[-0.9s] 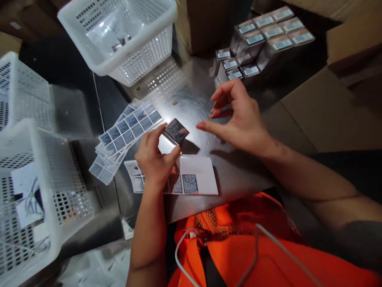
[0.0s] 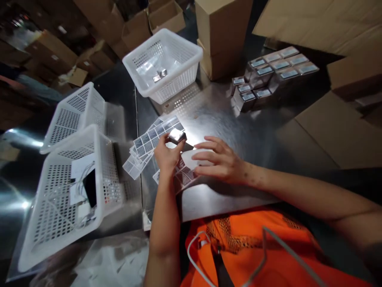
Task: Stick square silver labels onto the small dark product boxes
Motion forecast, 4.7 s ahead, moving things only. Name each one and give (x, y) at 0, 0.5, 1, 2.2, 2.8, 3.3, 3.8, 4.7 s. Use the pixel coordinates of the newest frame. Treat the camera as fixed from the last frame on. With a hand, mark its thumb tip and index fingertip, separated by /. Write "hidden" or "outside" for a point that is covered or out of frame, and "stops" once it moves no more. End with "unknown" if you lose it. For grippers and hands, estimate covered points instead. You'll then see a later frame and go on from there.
small dark product box: (176, 136) (210, 144) (209, 145) (207, 145) outside (362, 114) hidden hidden
partly used label sheet: (185, 168) (213, 189) (215, 187) (214, 187) (210, 196) (207, 182) (199, 180) (200, 171)
square silver label: hidden (216, 141) (213, 144) (207, 147) hidden hidden hidden hidden
left hand: (182, 140)/(170, 134) (208, 153)/(194, 137) (208, 153)/(196, 137) (205, 155)/(194, 137) (213, 163)/(196, 137) (201, 144)/(191, 134) (185, 141)/(186, 132) (186, 141)/(186, 141)
right hand: (199, 170)/(195, 175) (220, 135)/(221, 117) (217, 139)/(225, 119) (213, 139)/(225, 116) outside (371, 135)/(360, 107) (200, 171)/(190, 155) (271, 73)/(264, 44)

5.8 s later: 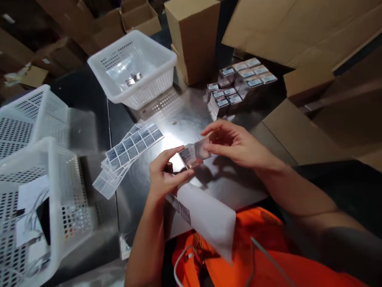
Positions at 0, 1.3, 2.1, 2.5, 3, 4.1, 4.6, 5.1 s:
small dark product box: (186, 158) (196, 160) (156, 142) (159, 142) (163, 147) (187, 157) (190, 158) (193, 158)
partly used label sheet: (202, 215) (203, 206) (174, 173) (175, 177) (172, 180) (206, 204) (206, 203) (206, 201)
square silver label: (202, 149) (197, 161) (157, 139) (159, 139) hidden hidden hidden hidden
square silver label: hidden hidden hidden hidden hidden (202, 146) (195, 125) (192, 124)
left hand: (192, 168)/(183, 148) (200, 177)/(190, 151) (166, 146)/(149, 140) (166, 144)/(155, 142) (161, 143)/(159, 146) (191, 161)/(181, 144) unknown
right hand: (202, 149)/(203, 135) (201, 159)/(205, 136) (183, 180)/(179, 159) (184, 176)/(173, 165) (184, 192)/(185, 191) (208, 139)/(207, 136) (199, 152)/(199, 130) (194, 151)/(198, 129)

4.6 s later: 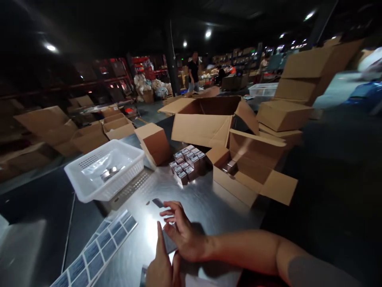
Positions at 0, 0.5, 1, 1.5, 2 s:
small dark product box: (164, 239) (168, 239) (154, 237) (162, 234) (163, 235)
partly used label sheet: outside outside outside outside (189, 286)
square silver label: (158, 203) (156, 203) (169, 208) (163, 232) (163, 235)
right hand: (164, 228)/(163, 206) (160, 228)/(162, 205) (167, 204)/(169, 199) (162, 228)/(166, 209) (162, 226)/(169, 206)

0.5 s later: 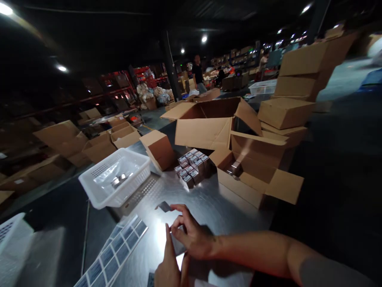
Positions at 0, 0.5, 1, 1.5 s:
small dark product box: (178, 242) (165, 240) (172, 237) (173, 237)
square silver label: (164, 206) (176, 211) (172, 235) (173, 237)
left hand: (180, 248)/(165, 230) (170, 243)/(158, 230) (176, 245)/(164, 230) (176, 247)/(164, 231)
right hand: (169, 231)/(170, 208) (174, 207)/(177, 203) (171, 230)/(174, 213) (171, 228)/(177, 210)

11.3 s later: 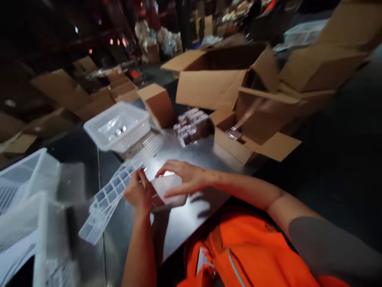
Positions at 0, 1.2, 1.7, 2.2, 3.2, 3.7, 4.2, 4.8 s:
small dark product box: hidden hidden hidden hidden hidden (164, 165) (172, 168) (173, 168)
partly used label sheet: (167, 191) (159, 191) (163, 177) (168, 171) (167, 196) (184, 206) (190, 204) (189, 201)
square silver label: hidden hidden hidden hidden (170, 100) (162, 156) (175, 166) (175, 167)
right hand: (170, 207)/(159, 187) (163, 183)/(159, 174) (163, 171)/(162, 163) (169, 163)/(168, 156) (182, 125)/(172, 107) (170, 168)/(168, 157) (174, 162)/(177, 151) (174, 163)/(179, 149)

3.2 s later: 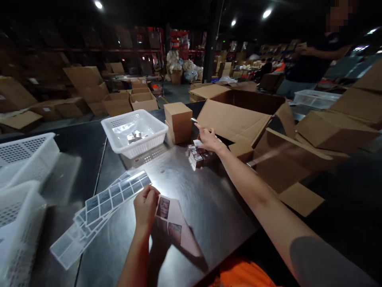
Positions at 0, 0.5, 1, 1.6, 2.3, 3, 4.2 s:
small dark product box: hidden (174, 184) (186, 191) (187, 191) (173, 184) (141, 180) (187, 192)
partly used label sheet: (173, 223) (190, 241) (200, 242) (201, 238) (197, 226) (174, 205) (196, 251)
square silver label: (195, 120) (181, 175) (191, 190) (190, 191) (173, 182) (139, 179) hidden
left hand: (156, 187)/(157, 194) (179, 191)/(169, 180) (182, 198)/(178, 184) (184, 198)/(182, 185) (174, 191)/(163, 181) (149, 183)/(131, 184) (187, 200)/(176, 184)
right hand: (198, 146)/(194, 126) (186, 191)/(188, 178) (192, 186)/(194, 173) (192, 187)/(196, 172) (191, 178)/(203, 165) (174, 210)/(170, 203) (195, 187)/(198, 170)

